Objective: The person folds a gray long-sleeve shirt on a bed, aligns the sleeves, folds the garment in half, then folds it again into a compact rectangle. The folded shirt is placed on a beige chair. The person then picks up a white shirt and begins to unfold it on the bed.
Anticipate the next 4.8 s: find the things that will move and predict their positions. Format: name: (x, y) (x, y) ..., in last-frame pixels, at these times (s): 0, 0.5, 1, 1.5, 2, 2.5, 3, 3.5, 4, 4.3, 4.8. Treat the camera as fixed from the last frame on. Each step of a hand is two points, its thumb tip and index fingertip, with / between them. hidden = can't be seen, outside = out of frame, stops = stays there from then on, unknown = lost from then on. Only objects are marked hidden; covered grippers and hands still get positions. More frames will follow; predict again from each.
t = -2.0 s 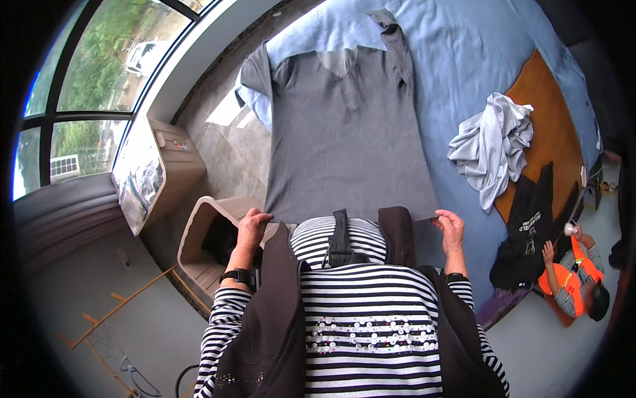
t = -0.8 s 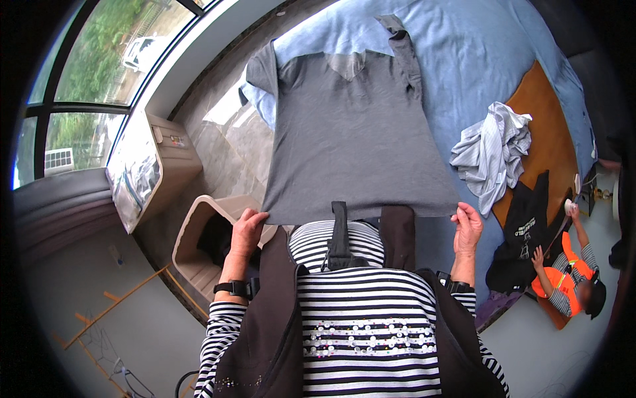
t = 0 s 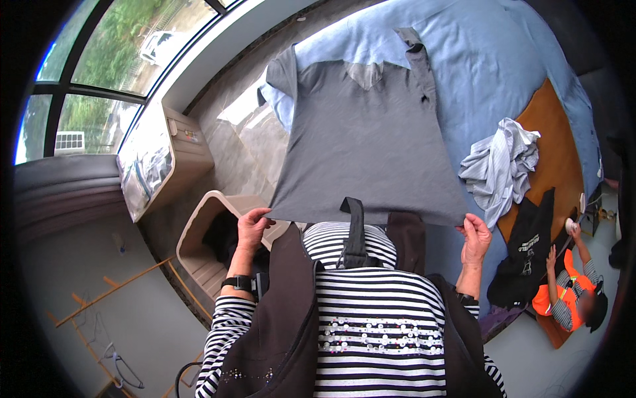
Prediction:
gray long-sleeve shirt: (365, 145) (367, 118) outside (419, 30) (376, 94) (367, 106) (380, 87) (390, 97) (394, 98) (385, 115) (371, 118)
left hand: (266, 218)/(271, 211) (223, 130)/(227, 124) unknown
right hand: (467, 220)/(467, 215) (462, 176)/(460, 168) unknown

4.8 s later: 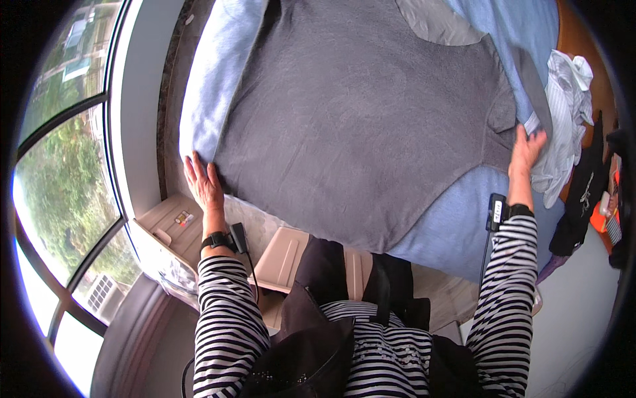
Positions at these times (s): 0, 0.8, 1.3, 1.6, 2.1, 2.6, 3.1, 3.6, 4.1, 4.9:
gray long-sleeve shirt: (358, 114) (360, 127) (357, 116) (357, 113) (355, 117) (312, 120) (318, 114) (348, 116) (369, 134) (370, 135)
left hand: (211, 163)/(193, 151) (335, 230)/(330, 227) (271, 208)/(252, 203) (223, 167)/(200, 165) (224, 168)/(216, 177) (225, 164)/(216, 173) (218, 172)/(215, 177) (224, 221)/(217, 218) (279, 234)/(279, 227) (271, 204)/(264, 199)
right hand: (522, 124)/(541, 127) (522, 176)/(533, 162) (524, 167)/(528, 154) (505, 61)/(502, 36) outside outside unknown

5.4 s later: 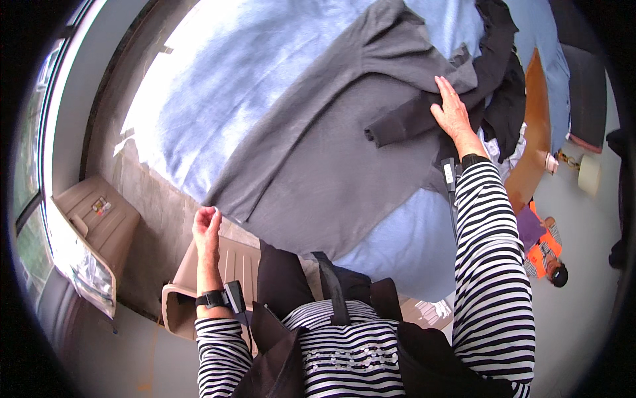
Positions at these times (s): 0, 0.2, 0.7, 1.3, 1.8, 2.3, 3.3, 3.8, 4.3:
gray long-sleeve shirt: (328, 144) (337, 142) (337, 142) (337, 142) (347, 135) (349, 136) (354, 140) (351, 135) (358, 139)
black printed sweatshirt: (497, 80) (497, 80) (508, 116) (510, 99) stops
left hand: (218, 212)/(215, 211) (221, 217)/(217, 216) (225, 221)/(223, 220) (223, 220)/(205, 213) (236, 215)/(228, 201) (252, 212)/(245, 192) (269, 203)/(264, 181) (394, 30)/(414, 27) (373, 14)/(375, 8)
right hand: (435, 103)/(438, 75) (455, 111)/(468, 82) (467, 98)/(465, 103) (491, 110)/(505, 94) (471, 87)/(473, 77) (474, 125)/(461, 117) (475, 163)/(471, 149) (479, 178)/(483, 164) (478, 173)/(478, 167)

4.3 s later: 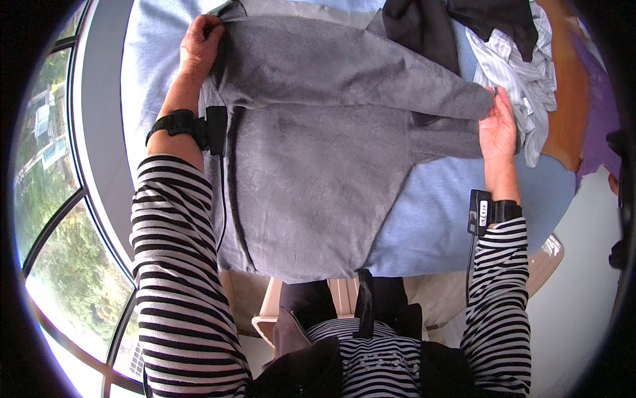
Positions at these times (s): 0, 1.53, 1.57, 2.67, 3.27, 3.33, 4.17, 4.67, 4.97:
gray long-sleeve shirt: (318, 144) (315, 144) (315, 144) (321, 143) (299, 124) (297, 124) (301, 138) (284, 180) (273, 164)
left hand: (221, 28)/(218, 22) (208, 23)/(208, 20) (208, 22)/(209, 19) (216, 20)/(209, 17) (437, 109)/(445, 95) (443, 103)/(446, 93) unknown
right hand: (499, 96)/(499, 85) (497, 87)/(490, 83) (494, 88)/(488, 84) (500, 153)/(496, 158) (508, 165)/(504, 155) (505, 172)/(504, 161) (507, 167)/(502, 164) (468, 181)/(462, 181) (412, 163)/(378, 167)

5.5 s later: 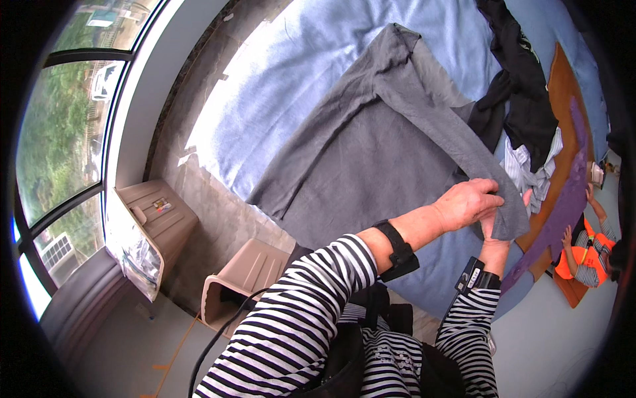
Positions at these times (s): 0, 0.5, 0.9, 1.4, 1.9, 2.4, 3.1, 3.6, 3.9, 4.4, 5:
gray long-sleeve shirt: (368, 144) (360, 148) (359, 147) (356, 155) (355, 164) (353, 163) (359, 162) (354, 158) (349, 160) (352, 161) (346, 165)
left hand: (489, 213)/(500, 203) (419, 190)/(416, 180) (414, 165)/(415, 165) (412, 199)/(415, 184) (380, 202)/(382, 200) (375, 221)/(372, 214) (371, 224)/(369, 218) (364, 243)/(369, 227) (368, 249)/(368, 238) (385, 263)/(394, 254) (357, 267)/(364, 258)
right hand: (524, 191)/(498, 173) (476, 200)/(472, 188) (464, 211)/(455, 196) (423, 235)/(418, 220) (402, 241)/(396, 231) (382, 251)/(377, 244) (378, 255)/(379, 257) (397, 118)/(390, 98) (395, 100)/(385, 78) (415, 143)/(414, 144) (409, 108)/(407, 96)

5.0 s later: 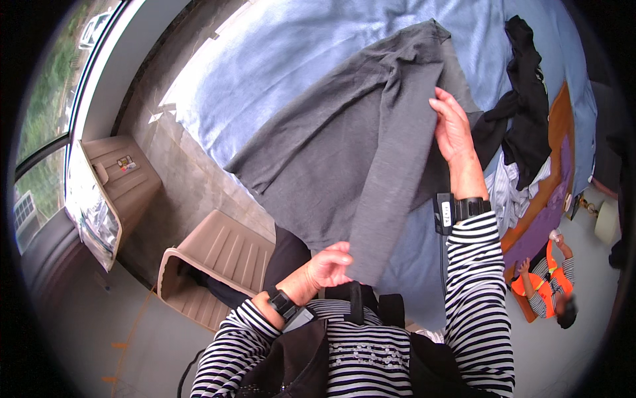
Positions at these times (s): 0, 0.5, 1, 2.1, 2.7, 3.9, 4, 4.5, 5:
gray long-sleeve shirt: (353, 144) (350, 143) (346, 142) (344, 139) (354, 134) (344, 129) (343, 129) (344, 128) (350, 133)
left hand: (347, 258)/(356, 250) (258, 209)/(263, 213) (286, 196)/(275, 190) (294, 183)/(287, 175) (307, 171)/(307, 161) (284, 167)/(278, 156) (285, 167)/(280, 156) (299, 180)/(298, 164) (305, 173)/(303, 178)
right hand: (430, 100)/(428, 89) (417, 58)/(421, 38) (421, 50)/(413, 41) (419, 48)/(413, 40) (424, 56)/(417, 47) (410, 53)/(402, 49) (411, 53)/(404, 50) (421, 43)/(424, 45) (414, 51)/(438, 53)

